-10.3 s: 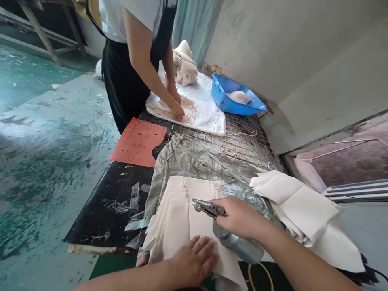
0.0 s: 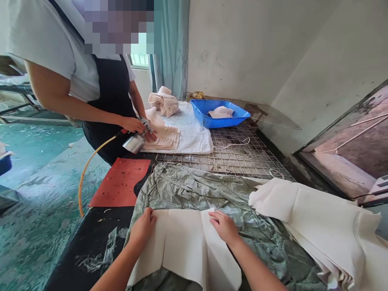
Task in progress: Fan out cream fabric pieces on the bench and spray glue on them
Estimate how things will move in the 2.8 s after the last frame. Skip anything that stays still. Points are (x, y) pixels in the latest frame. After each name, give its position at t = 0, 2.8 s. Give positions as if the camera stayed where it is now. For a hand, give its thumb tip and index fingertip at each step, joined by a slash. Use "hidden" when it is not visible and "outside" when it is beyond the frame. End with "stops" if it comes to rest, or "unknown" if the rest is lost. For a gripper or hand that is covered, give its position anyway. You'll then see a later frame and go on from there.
cream fabric piece: (184, 242) outside
right hand: (212, 218)/(207, 214) outside/(223, 273)

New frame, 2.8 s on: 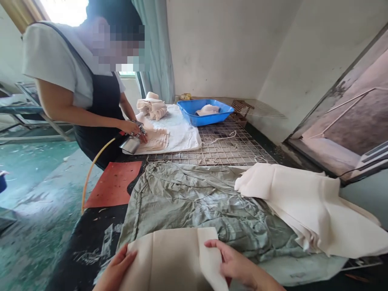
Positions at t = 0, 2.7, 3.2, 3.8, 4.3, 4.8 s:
cream fabric piece: (175, 260) (163, 238) (163, 238) hidden hidden hidden
cream fabric piece: hidden (321, 223) (257, 263) (169, 237) (168, 238) (166, 241)

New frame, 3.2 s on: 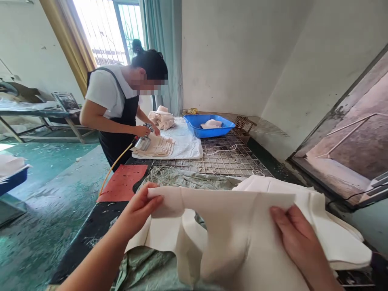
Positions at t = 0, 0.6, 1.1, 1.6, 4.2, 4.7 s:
cream fabric piece: (227, 230) (167, 233) (166, 234) (164, 237) (160, 230) (160, 230)
cream fabric piece: hidden hidden hidden hidden (289, 220) (189, 241)
left hand: (163, 194)/(158, 194) (142, 215)/(143, 207) (141, 218)/(147, 216) (141, 218)/(146, 217) (214, 202)/(219, 207) (131, 209)/(130, 206)
right hand: (268, 206)/(262, 203) (191, 216)/(188, 212) (192, 216)/(190, 213) (183, 228)/(180, 221) unknown

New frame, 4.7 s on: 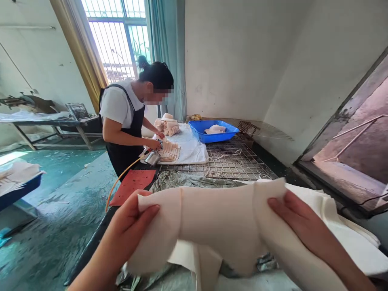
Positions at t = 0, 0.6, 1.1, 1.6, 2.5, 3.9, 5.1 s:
cream fabric piece: (217, 222) (170, 225) (169, 222) (168, 222) (172, 225) (183, 207) hidden
cream fabric piece: hidden hidden hidden hidden hidden (304, 196) (173, 236)
left hand: (158, 203)/(154, 202) (153, 227)/(155, 213) (153, 227)/(158, 222) (152, 228)/(157, 224) (168, 247)/(172, 228) (216, 229)/(214, 207) (157, 219)/(158, 218)
right hand: (265, 197)/(257, 194) (205, 225)/(199, 214) (206, 226)/(202, 227) (205, 228)/(201, 225) (197, 234)/(197, 226) (288, 202)/(282, 203) (205, 219)/(202, 214)

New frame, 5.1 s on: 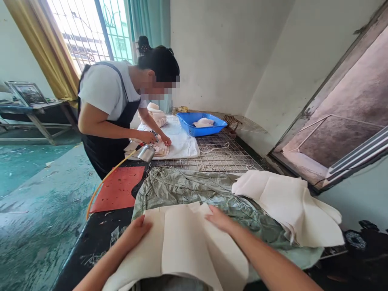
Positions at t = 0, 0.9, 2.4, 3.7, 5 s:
cream fabric piece: (182, 245) (174, 240) (192, 207) hidden hidden
cream fabric piece: hidden hidden (307, 193) (178, 251) (180, 249)
left hand: (155, 224)/(154, 223) (145, 242)/(152, 234) (235, 226)/(238, 202) (146, 241)/(150, 230) (175, 240)/(178, 227)
right hand: (207, 217)/(202, 211) (204, 223)/(200, 224) (281, 206)/(273, 205) (208, 228)/(203, 214) (195, 240)/(193, 231)

